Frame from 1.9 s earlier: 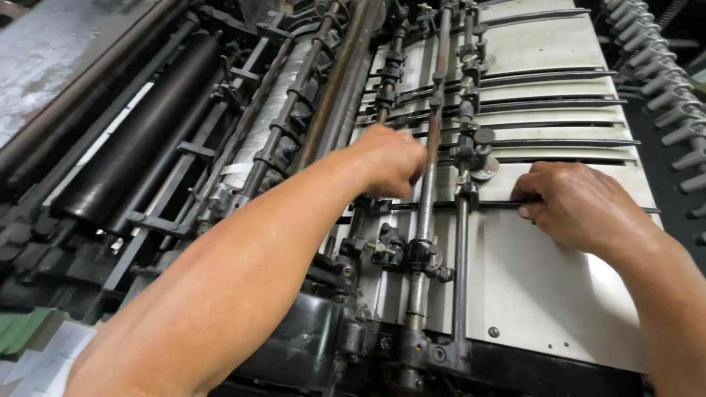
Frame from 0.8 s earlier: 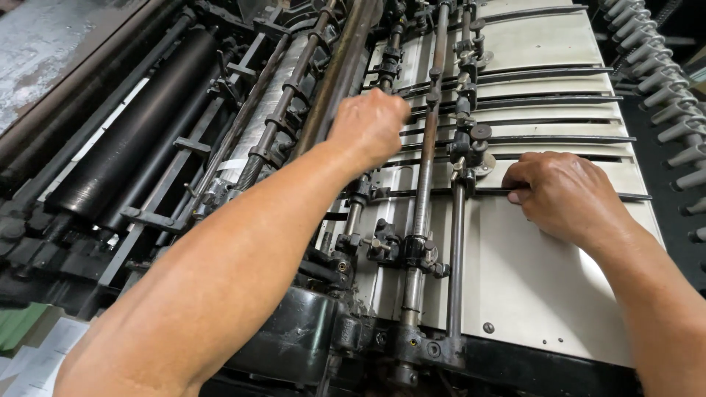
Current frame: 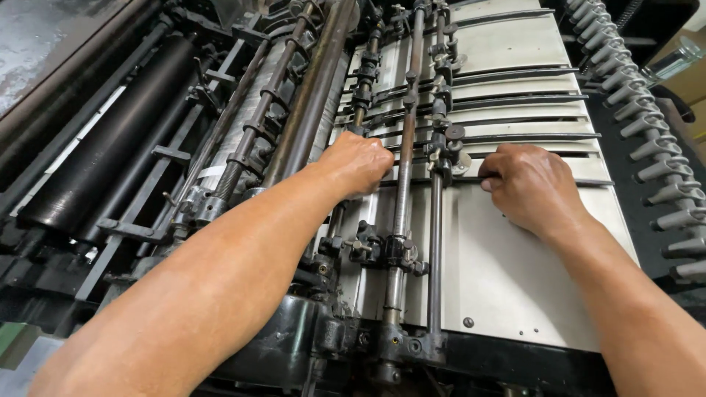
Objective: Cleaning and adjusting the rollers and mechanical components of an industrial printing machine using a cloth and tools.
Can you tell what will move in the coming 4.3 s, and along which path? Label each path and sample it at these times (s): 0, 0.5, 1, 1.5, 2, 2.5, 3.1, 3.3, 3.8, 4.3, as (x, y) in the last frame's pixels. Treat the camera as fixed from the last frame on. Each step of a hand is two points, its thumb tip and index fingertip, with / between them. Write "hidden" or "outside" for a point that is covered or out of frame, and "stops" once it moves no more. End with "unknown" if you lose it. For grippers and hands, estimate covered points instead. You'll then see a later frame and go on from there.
left hand: (373, 172)/(370, 174) (360, 132)/(364, 128) (364, 176)/(365, 173) (374, 170)/(372, 169) (372, 179)/(370, 174) (375, 181)/(372, 175) (376, 186)/(373, 176) (369, 187)/(370, 179) (377, 186)/(374, 174) (378, 194)/(378, 182)
right hand: (486, 185)/(484, 180) (487, 182)/(488, 176) (487, 176)/(490, 173) (486, 177)/(497, 164) (428, 162)/(461, 155) (459, 159)/(456, 161) (544, 178)/(546, 161) (469, 152)/(495, 153) (571, 181)/(561, 171) (582, 187)/(568, 178)

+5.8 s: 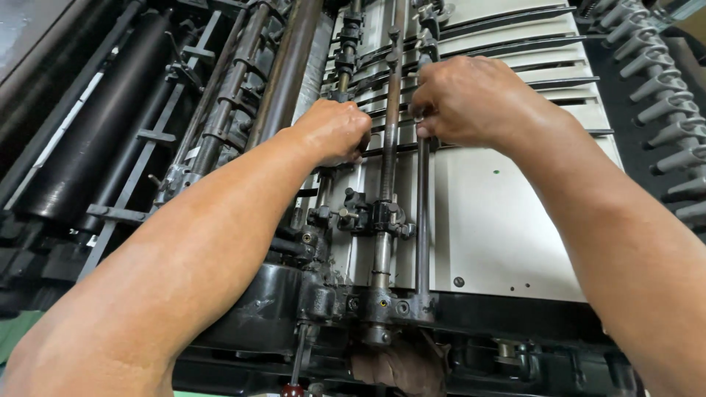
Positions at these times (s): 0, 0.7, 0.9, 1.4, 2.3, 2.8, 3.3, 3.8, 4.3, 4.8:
thin black metal sheet guide strip with clamp: (428, 142) (426, 146) (430, 138) (434, 138) (436, 139) (433, 136) (431, 134) (435, 131) (428, 126) (421, 126)
left hand: (353, 158)/(354, 148) (356, 160)/(356, 146) (355, 159)/(357, 145) (346, 145)/(367, 135) (350, 146)/(365, 138) (349, 139)/(367, 129) (342, 136)/(363, 128) (349, 139)/(367, 132) (343, 139)/(363, 133) (357, 155)/(354, 139)
right hand: (412, 136)/(421, 112) (420, 109)/(435, 115) (451, 136)/(482, 119) (592, 132)/(579, 118) (600, 134)/(604, 116) (607, 131)/(601, 105) (627, 115)/(599, 104) (630, 120)/(604, 110) (618, 114)/(602, 100) (483, 113)/(505, 99)

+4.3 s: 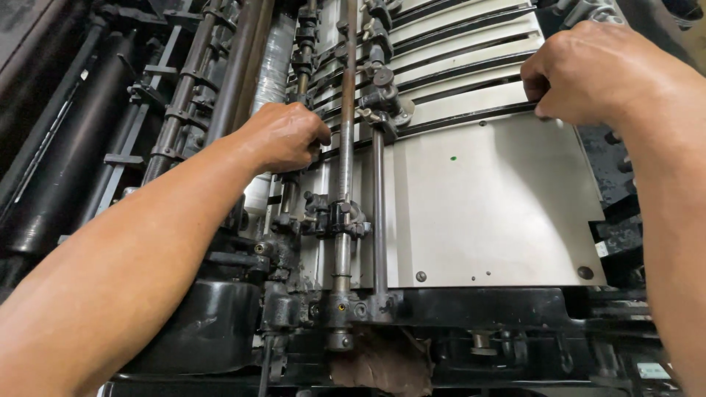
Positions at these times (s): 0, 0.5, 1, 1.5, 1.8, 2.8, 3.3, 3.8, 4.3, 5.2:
thin black metal sheet guide strip with clamp: (385, 131) (379, 132) (364, 147) (363, 145) (363, 144) (359, 148) stops
left hand: (304, 150)/(324, 142) (319, 165)/(316, 149) (291, 151)/(289, 152) (293, 145)/(289, 148) (292, 147)/(290, 148) (291, 149)/(286, 151) (292, 148)/(286, 151) (296, 147)/(292, 152) (298, 146)/(293, 152) (293, 150)/(291, 150)
right hand: (562, 105)/(546, 93) (430, 115)/(450, 100) (363, 133)/(347, 134) (355, 136)/(334, 122) (357, 125)/(354, 119) (346, 141)/(330, 135) (350, 147)/(344, 148) (335, 143)/(342, 126) (343, 148)/(332, 138) (408, 163)/(420, 152)

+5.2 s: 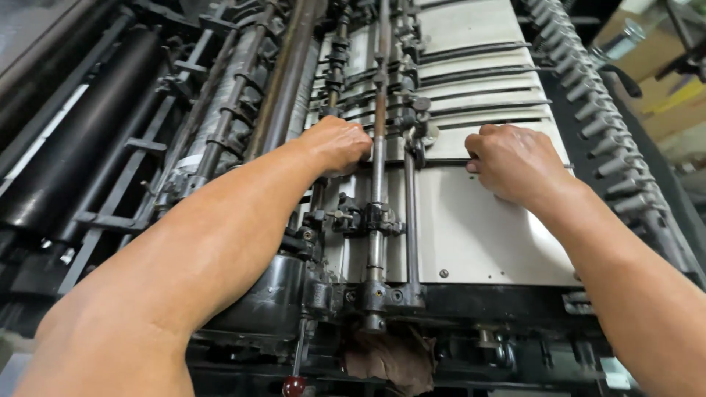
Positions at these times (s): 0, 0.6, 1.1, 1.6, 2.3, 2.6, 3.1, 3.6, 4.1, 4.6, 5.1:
thin black metal sheet guide strip with clamp: (416, 159) (426, 185) (425, 184) (439, 199) (594, 311) (627, 328) (652, 386) outside outside outside outside
left hand: (352, 153)/(350, 153) (361, 178)/(367, 172) (368, 172)/(367, 164) (372, 173)/(376, 162) (386, 127)/(383, 127) (492, 140)/(561, 100) (561, 353)/(532, 318) outside outside unknown
right hand: (468, 168)/(477, 161) (451, 194)/(476, 187) (413, 191)/(428, 181) (482, 219)/(494, 209) (636, 386)/(644, 377) outside (637, 393)/(614, 390) outside outside outside outside

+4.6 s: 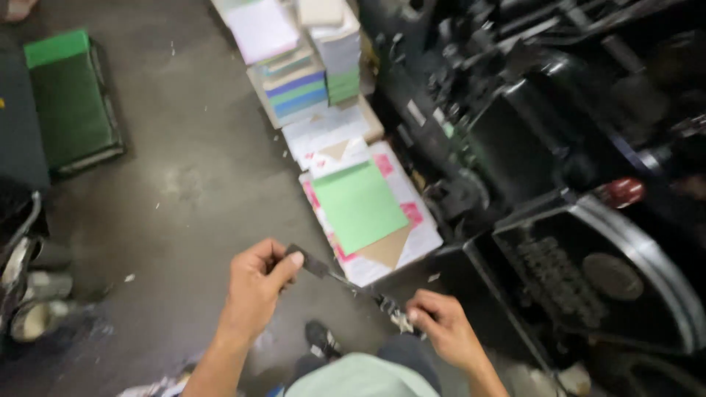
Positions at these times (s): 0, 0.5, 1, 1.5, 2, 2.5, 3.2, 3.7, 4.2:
thin black metal sheet guide strip with clamp: (392, 310) (336, 247) (340, 149) (338, 106) (338, 107) (340, 108) (338, 112) (343, 117) (346, 119)
black metal tool drawer: (404, 135) (404, 135) (404, 135) (404, 135) (404, 135) (404, 135) (443, 148) (418, 145) (418, 142)
left hand: (298, 255)/(293, 263) (249, 204)/(248, 208) (266, 85)/(273, 97) (303, 50)/(301, 56) (333, 96)/(341, 96) (340, 117)/(347, 108) (338, 120)/(345, 112) (343, 124)/(351, 118) (346, 126)/(353, 120)
right hand: (410, 309)/(413, 315) (354, 253)/(359, 257) (355, 176)/(351, 185) (350, 131)/(348, 139) (339, 124)/(335, 126) (388, 139)/(384, 140) (434, 165)/(433, 162) (402, 162)/(403, 162) (399, 159)/(399, 160)

